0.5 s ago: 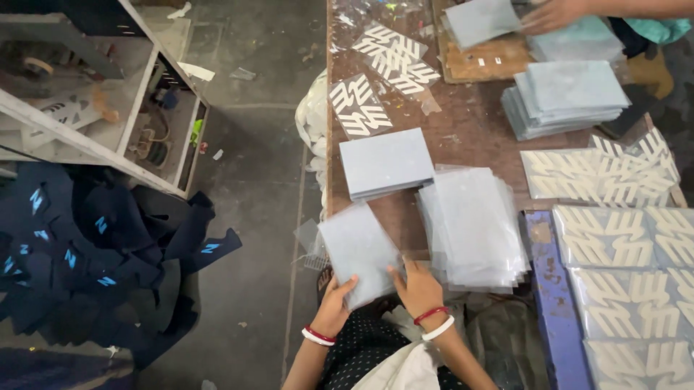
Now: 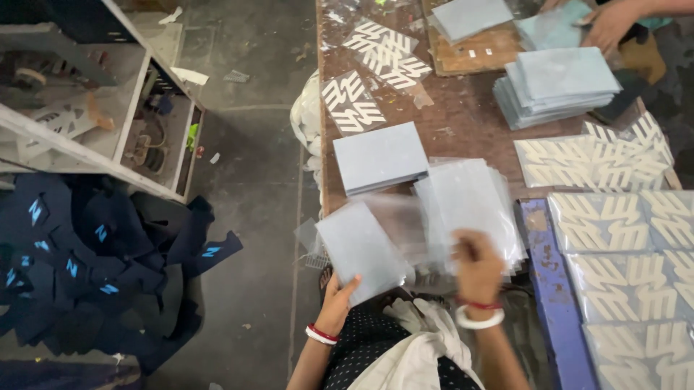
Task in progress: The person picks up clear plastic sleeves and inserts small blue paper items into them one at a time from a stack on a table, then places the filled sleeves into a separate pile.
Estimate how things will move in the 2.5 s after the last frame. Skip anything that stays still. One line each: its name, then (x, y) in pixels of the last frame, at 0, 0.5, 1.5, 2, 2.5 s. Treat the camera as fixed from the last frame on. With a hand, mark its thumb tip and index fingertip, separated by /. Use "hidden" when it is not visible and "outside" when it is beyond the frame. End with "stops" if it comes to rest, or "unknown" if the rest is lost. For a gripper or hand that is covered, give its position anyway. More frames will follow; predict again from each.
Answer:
clear plastic sleeve: (406, 227) (472, 216) hidden hidden hidden
clear plastic sleeve: hidden hidden (360, 241) (365, 233) (466, 212)
right hand: (461, 246)/(457, 235) (419, 258)/(428, 240) (433, 243)/(436, 236) (407, 245)/(404, 237) (417, 252)/(421, 240)

